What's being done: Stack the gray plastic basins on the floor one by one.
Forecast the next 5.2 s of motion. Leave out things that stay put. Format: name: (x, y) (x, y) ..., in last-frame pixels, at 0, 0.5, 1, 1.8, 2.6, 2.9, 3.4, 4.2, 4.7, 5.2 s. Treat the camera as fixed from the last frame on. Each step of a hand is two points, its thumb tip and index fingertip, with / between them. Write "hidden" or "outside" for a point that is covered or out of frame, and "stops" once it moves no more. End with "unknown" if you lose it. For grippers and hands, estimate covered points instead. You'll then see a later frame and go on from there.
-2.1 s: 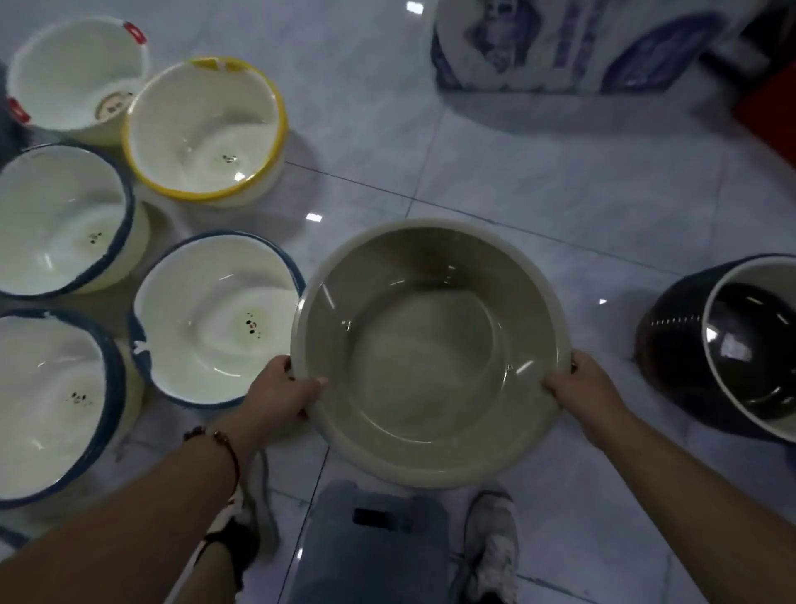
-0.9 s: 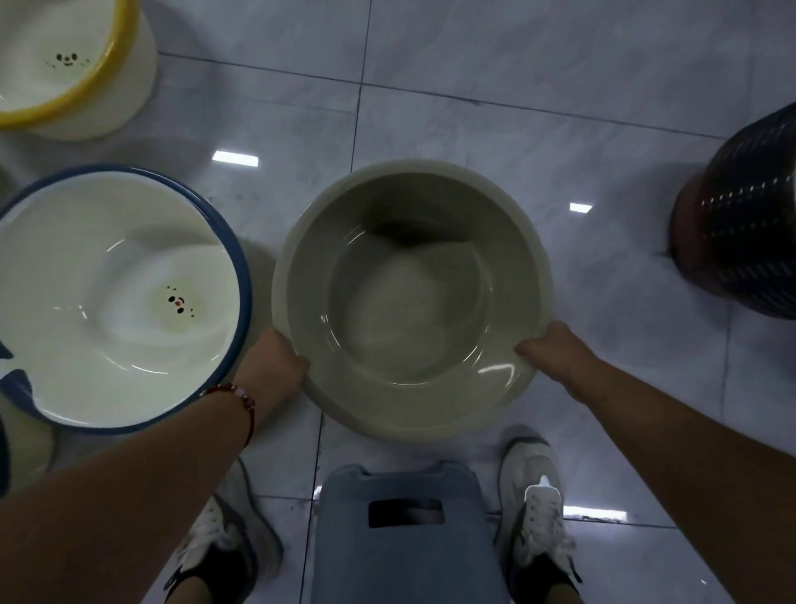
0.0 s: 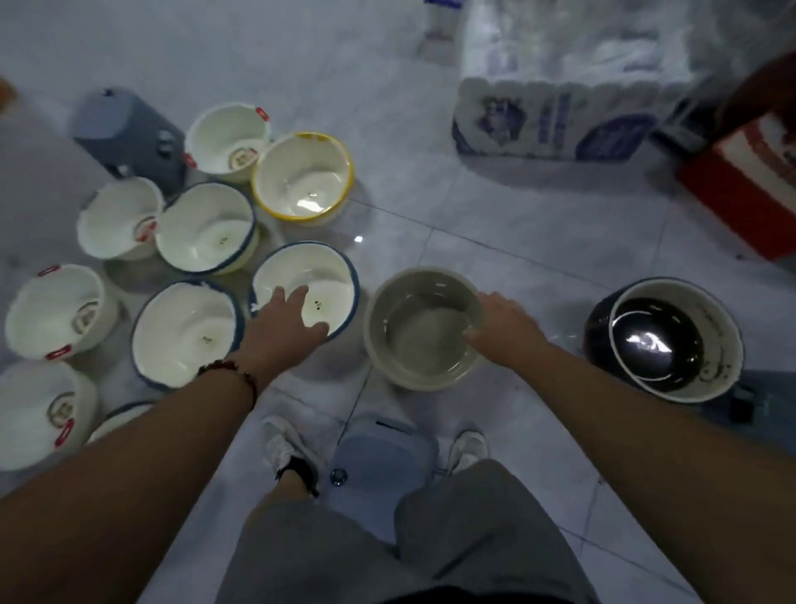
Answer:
gray plastic basin: hidden outside outside outside outside outside (288, 557) (408, 315) (413, 276) (418, 289)
left hand: (326, 325)/(302, 286) (167, 520)/(134, 463) outside outside outside outside outside (311, 408)/(287, 391) (294, 286)/(290, 289) (346, 298)/(344, 301)
right hand: (465, 334)/(475, 305) (318, 449)/(320, 382) outside/(197, 558) outside outside outside (299, 584)/(303, 570) (557, 274)/(549, 259) (501, 268)/(497, 259) (476, 291)/(474, 287)

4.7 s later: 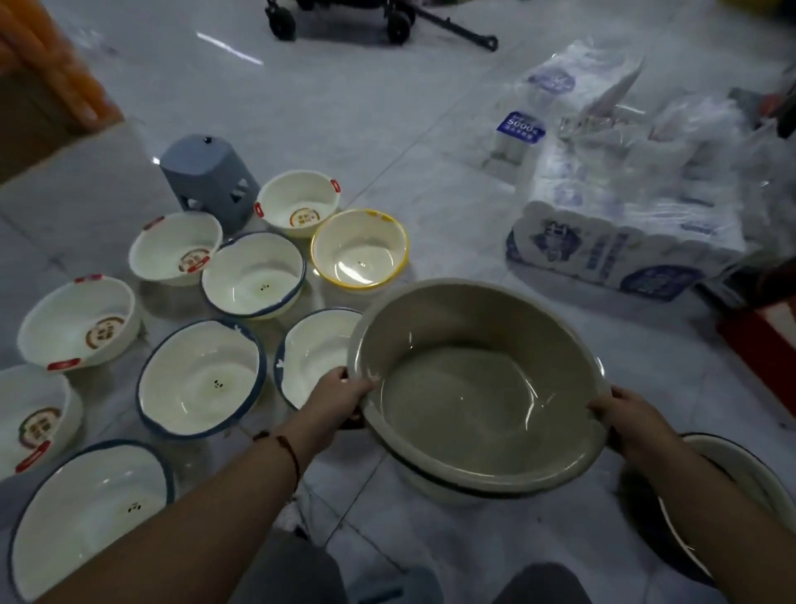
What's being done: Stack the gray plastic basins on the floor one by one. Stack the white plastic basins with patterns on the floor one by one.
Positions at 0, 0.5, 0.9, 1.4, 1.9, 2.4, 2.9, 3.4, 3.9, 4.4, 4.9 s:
gray plastic basin: (479, 384) (464, 386) (474, 379) (455, 414) (458, 421) (463, 415) (462, 386) stops
white patterned basin with blue rim: (317, 355) (317, 355) (317, 355) (317, 355) (317, 355) (317, 355) (317, 355) (317, 355) (317, 355) (338, 365) (330, 354)
left hand: (379, 376)/(371, 376) (395, 383)/(390, 385) (400, 396)/(399, 399) (387, 429)/(385, 428) (400, 430)/(394, 428) (407, 428)/(405, 426) (425, 429)/(419, 396) (377, 438)/(370, 400) (291, 461)/(274, 424) (235, 462)/(222, 434) (226, 428)/(215, 408)
right hand: (588, 407)/(581, 394) (529, 409)/(527, 404) (533, 428)/(534, 421) (517, 474)/(517, 462) (517, 468)/(518, 456) (505, 456)/(525, 442) (493, 440)/(516, 418) (437, 452)/(447, 415) (341, 441)/(343, 402) (323, 426)/(335, 411) (320, 390)/(329, 392)

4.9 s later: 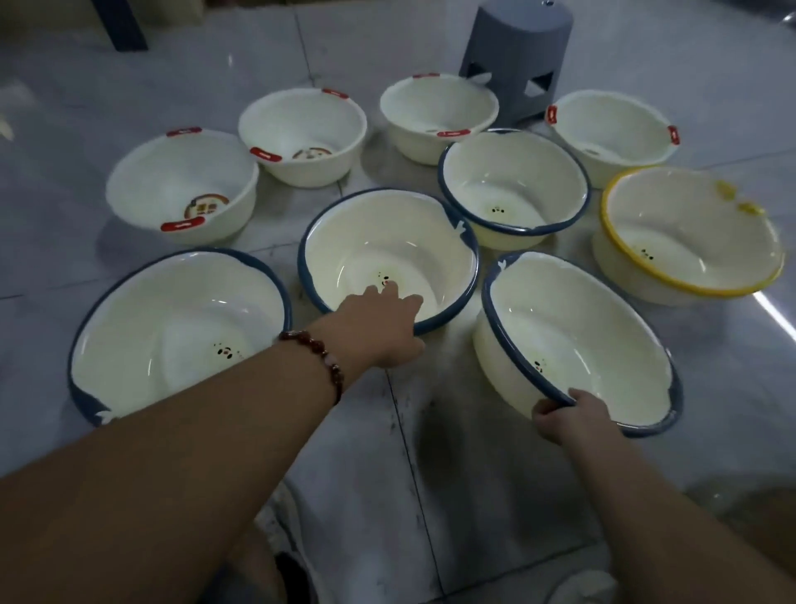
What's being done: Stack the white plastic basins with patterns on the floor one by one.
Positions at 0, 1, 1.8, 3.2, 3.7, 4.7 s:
white patterned basin with blue rim: (578, 342) (372, 223) (386, 292) (387, 380) stops
white patterned basin with blue rim: (180, 334) (180, 334) (180, 334) (180, 334) (198, 364) (402, 245)
left hand: (420, 337)/(416, 295) (248, 354)/(248, 300) (328, 314)/(322, 290) (116, 387)/(122, 354) (107, 372)/(113, 338) (318, 298)/(309, 306)
right hand: (563, 386)/(567, 399) (409, 262)/(411, 272) (400, 357)/(411, 384) (216, 387)/(236, 397) (219, 367)/(229, 367) (479, 294)/(485, 299)

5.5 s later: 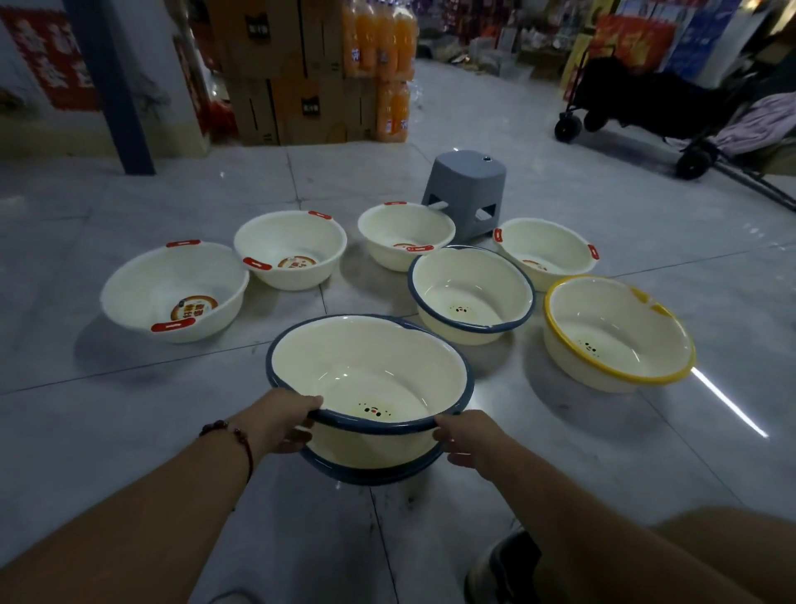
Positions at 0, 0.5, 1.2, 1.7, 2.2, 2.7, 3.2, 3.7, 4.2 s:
white patterned basin with blue rim: (471, 293) (471, 293) (471, 293) (471, 293) (471, 293) (470, 289) (479, 296) (482, 228) (375, 294)
left hand: (322, 402)/(314, 416) (337, 448)/(323, 452) (324, 456)/(316, 439) (391, 380)/(382, 334) (421, 345)/(412, 323) (416, 344)/(408, 325) (418, 343)/(420, 308) (389, 263)/(382, 261) (301, 251)/(305, 275)
right hand: (436, 423)/(438, 427) (433, 425)/(445, 433) (413, 443)/(427, 446) (468, 389)/(486, 349) (469, 363)/(485, 342) (481, 314)/(491, 332) (491, 310)/(492, 317) (504, 278)/(502, 282) (446, 297)/(449, 295)

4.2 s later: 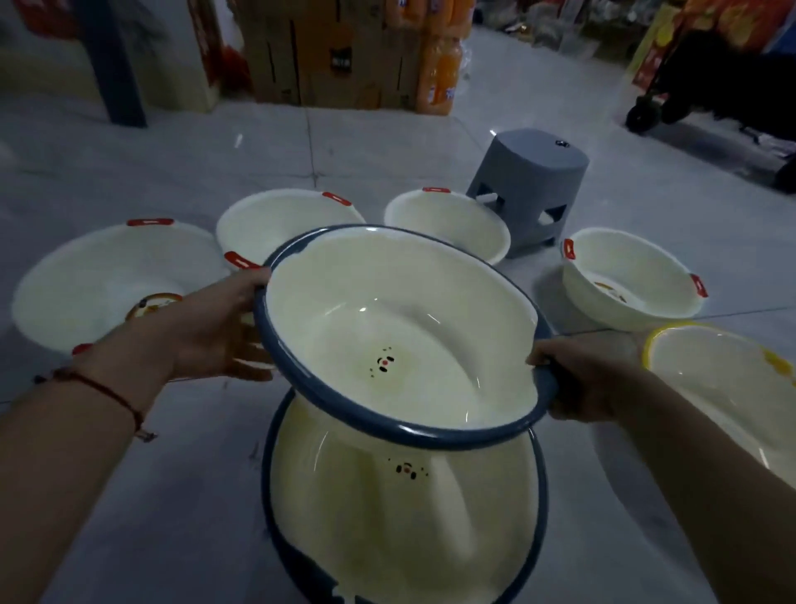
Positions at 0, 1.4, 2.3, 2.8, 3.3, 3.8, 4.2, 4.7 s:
white patterned basin with blue rim: (404, 336) (447, 425) (455, 419) stops
white patterned basin with yellow rim: (734, 386) (734, 386) (745, 415) (737, 429) (718, 464) (730, 437) (724, 348) (475, 384)
left hand: (287, 277)/(295, 311) (374, 408)/(342, 350) (586, 479)/(575, 400) (584, 478)/(575, 401) (584, 476)/(576, 402) (614, 486)/(573, 405) (513, 346)/(505, 354) (372, 355)/(363, 346)
right hand: (524, 370)/(530, 368) (550, 411)/(567, 415) (683, 470)/(701, 458) (684, 472)/(706, 473) (776, 518)/outside (792, 502)/outside outside (588, 378)/(589, 367)

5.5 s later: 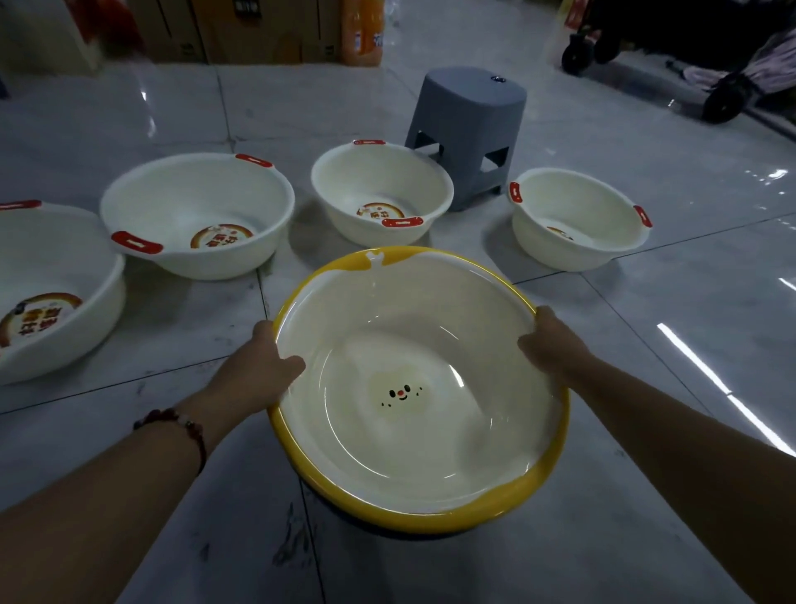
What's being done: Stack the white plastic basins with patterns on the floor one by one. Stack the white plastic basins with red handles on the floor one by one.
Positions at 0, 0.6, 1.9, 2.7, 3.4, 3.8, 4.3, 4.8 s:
white patterned basin with yellow rim: (418, 389) (416, 353) stops
white basin with red handles: (52, 290) (52, 290) (52, 290) (52, 290) outside (154, 156) (206, 169) (194, 202)
left hand: (301, 361)/(276, 334) outside unknown
right hand: (525, 341)/(531, 323) (402, 167)/(425, 124) outside outside/(73, 249) outside (80, 166)/(94, 198) (178, 178)/(168, 203) (146, 214)/(139, 230)

